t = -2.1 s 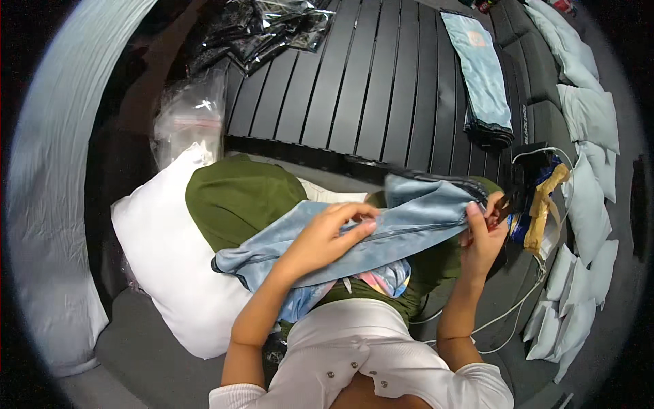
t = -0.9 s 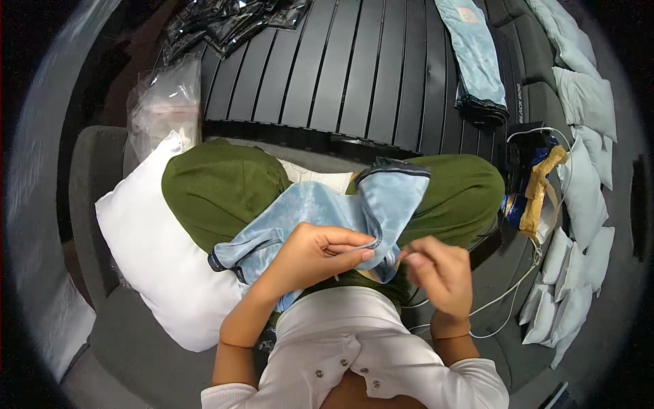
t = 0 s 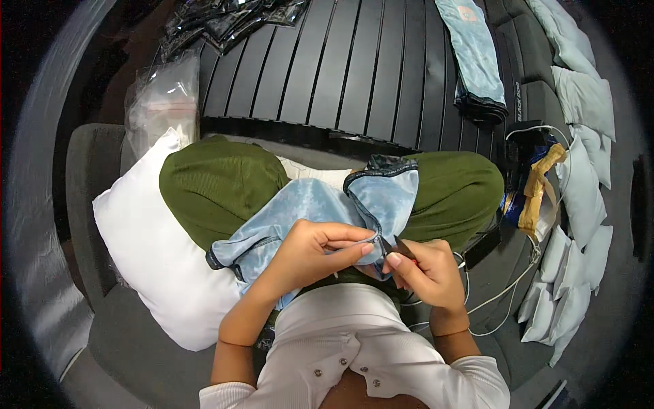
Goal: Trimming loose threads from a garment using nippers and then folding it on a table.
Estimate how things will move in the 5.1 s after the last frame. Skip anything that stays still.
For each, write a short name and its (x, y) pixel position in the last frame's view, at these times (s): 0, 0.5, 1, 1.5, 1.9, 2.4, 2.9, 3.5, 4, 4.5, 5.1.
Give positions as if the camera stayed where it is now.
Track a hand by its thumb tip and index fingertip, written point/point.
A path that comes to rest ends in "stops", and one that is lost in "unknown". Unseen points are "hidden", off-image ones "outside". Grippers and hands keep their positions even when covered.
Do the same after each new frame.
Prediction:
camouflage arm sleeve with light blue inside: (325, 208) (326, 205) (323, 207) (322, 206) (321, 205) (315, 221) (331, 242) (328, 231) (343, 225) (314, 131) (210, 26)
red thread nippers: (398, 251) (419, 259) (421, 234) (411, 252) (467, 233) (439, 209) (412, 187) (428, 197) (471, 166) (492, 58) (430, 83)
left hand: (364, 250)/(370, 236) (366, 246)/(373, 232) (369, 245)/(373, 232) (367, 244)/(375, 230) (363, 245)/(368, 232) (360, 285)/(380, 268) (337, 214)/(342, 185) (340, 141)/(327, 111) (399, 205)/(404, 174) (282, 36)/(262, 35) unknown
right hand: (395, 255)/(393, 270) (383, 246)/(395, 232) (389, 228)/(391, 225) (383, 235)/(387, 226) (434, 216)/(436, 212) (365, 184)/(364, 165) (388, 197)/(387, 205) (406, 198)/(410, 210) (454, 164)/(449, 171) (471, 54)/(467, 64) (423, 90)/(440, 81)

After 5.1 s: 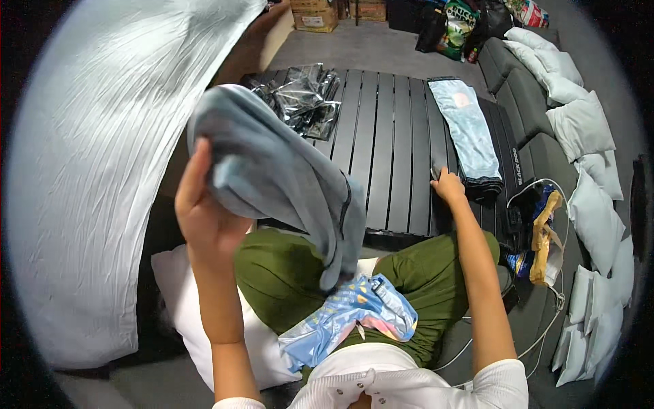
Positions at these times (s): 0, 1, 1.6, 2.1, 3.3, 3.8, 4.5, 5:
camouflage arm sleeve with light blue inside: (291, 179) (317, 280) (343, 275) (332, 251) (375, 261) (368, 260) (365, 229) (353, 232)
left hand: (190, 151)/(224, 127) (263, 319)/(279, 320) (243, 303)/(265, 300) (208, 287)/(223, 278) (194, 272)/(205, 267) (189, 288)/(199, 280) (251, 249)/(260, 234) (365, 257)/(369, 256)
right hand: (431, 183)/(444, 171) (384, 220)/(388, 233) (463, 212)/(455, 208) (462, 216)/(458, 213) (506, 266)/(486, 253) (511, 257)/(501, 238) (493, 198)/(488, 191) (379, 273)/(386, 233)

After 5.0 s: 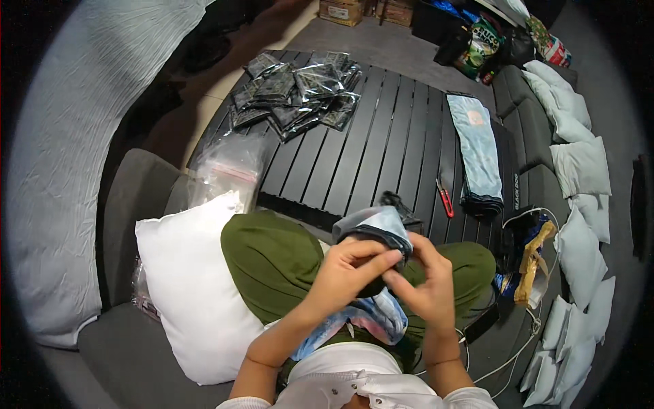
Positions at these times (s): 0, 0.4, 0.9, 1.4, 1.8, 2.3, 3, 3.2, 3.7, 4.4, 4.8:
camouflage arm sleeve with light blue inside: (376, 227) (384, 232) (392, 251) (373, 242) (378, 248) (393, 251) (362, 302) (348, 321) (354, 290) (375, 280) (370, 267)
left hand: (386, 253)/(389, 253) (356, 227)/(334, 192) (311, 266)/(315, 256) (375, 275)/(376, 258) (369, 279)/(376, 256) (319, 253)/(318, 227) (358, 400)/(381, 399) outside (339, 312)/(335, 275) (351, 285)/(375, 272) (280, 276)/(290, 265)
right hand: (396, 272)/(407, 233) (437, 250)/(426, 245) (468, 275)/(479, 280) (380, 286)/(391, 259) (401, 277)/(403, 260) (472, 280)/(481, 287) (361, 254)/(362, 239) (349, 248)/(359, 238) (381, 245)/(384, 241) (408, 273)/(418, 266) (438, 272)/(446, 268)

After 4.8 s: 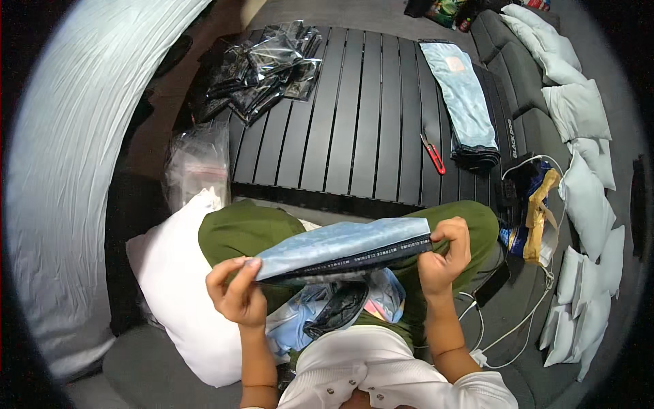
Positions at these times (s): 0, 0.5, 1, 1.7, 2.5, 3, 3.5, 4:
camouflage arm sleeve with light blue inside: (345, 251) (353, 248) (347, 236) (359, 235) (340, 250) (348, 237) (370, 239) (359, 198)
left hand: (252, 274)/(257, 263) (333, 273)/(338, 252) (297, 250)/(299, 234) (300, 248)/(296, 225) (285, 270)/(282, 257) (280, 244)/(285, 237) (440, 304)/(440, 293) (336, 162)/(334, 154)
right hand: (430, 243)/(438, 238) (392, 259)/(404, 260) (396, 243)/(400, 234) (412, 229)/(430, 237) (401, 241)/(410, 237) (415, 230)/(419, 224) (346, 211)/(336, 195) (354, 154)/(340, 157)

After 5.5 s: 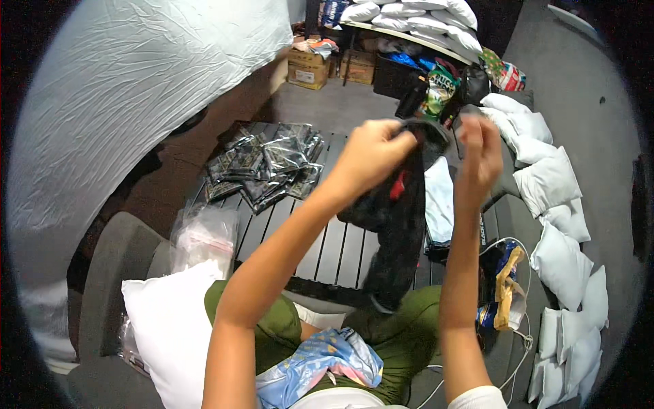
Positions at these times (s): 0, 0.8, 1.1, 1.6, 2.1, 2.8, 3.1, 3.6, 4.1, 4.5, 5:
camouflage arm sleeve with light blue inside: (399, 215) (314, 223) (336, 238) (325, 245) (328, 238) (334, 240) (334, 242) (318, 248) (343, 227) (362, 222) (348, 230)
left hand: (419, 142)/(409, 153) (260, 131)/(275, 137) (239, 196)/(245, 202) (260, 220)/(258, 229) (238, 211)/(240, 217) (222, 231)/(224, 230) (212, 225)/(216, 223) (229, 216)/(231, 219) (242, 199)/(245, 200) (228, 204)/(226, 210) (214, 212)/(223, 203)
right hand: (474, 130)/(465, 128) (401, 246)/(399, 247) (422, 205)/(415, 211) (390, 227)/(397, 231) (415, 209)/(411, 214) (439, 204)/(439, 208) (442, 202)/(441, 207) (395, 227)/(396, 231) (443, 207)/(442, 209) (477, 197)/(474, 197) (474, 208)/(471, 208)

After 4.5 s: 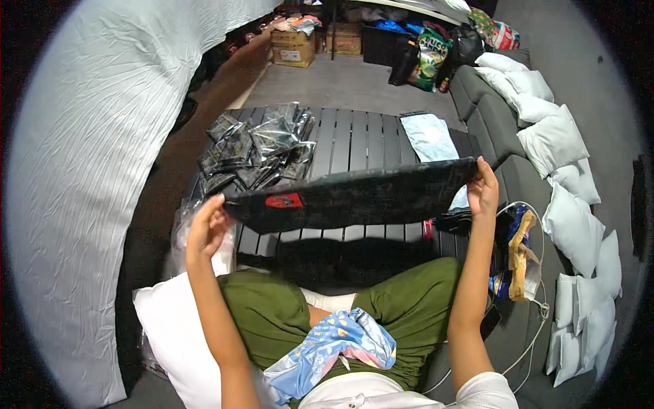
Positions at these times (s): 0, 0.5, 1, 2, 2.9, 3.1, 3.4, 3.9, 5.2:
camouflage arm sleeve with light blue inside: (353, 199) (339, 210) (336, 201) (330, 215) (331, 212) (331, 212) (332, 211) (337, 215) (326, 227)
left hand: (213, 201)/(212, 208) (200, 212)/(208, 202) (227, 181)/(222, 176) (247, 217)/(245, 217) (256, 202)/(248, 207) (256, 200)/(248, 204) (250, 202)/(246, 210) (244, 217)/(246, 222) (181, 223)/(178, 222)
right hand: (477, 159)/(475, 159) (475, 171)/(472, 171) (446, 162)/(444, 161) (418, 199)/(418, 198) (407, 189)/(407, 186) (406, 188)/(411, 183) (411, 186)/(415, 190) (432, 189)/(431, 189) (473, 192)/(477, 186)

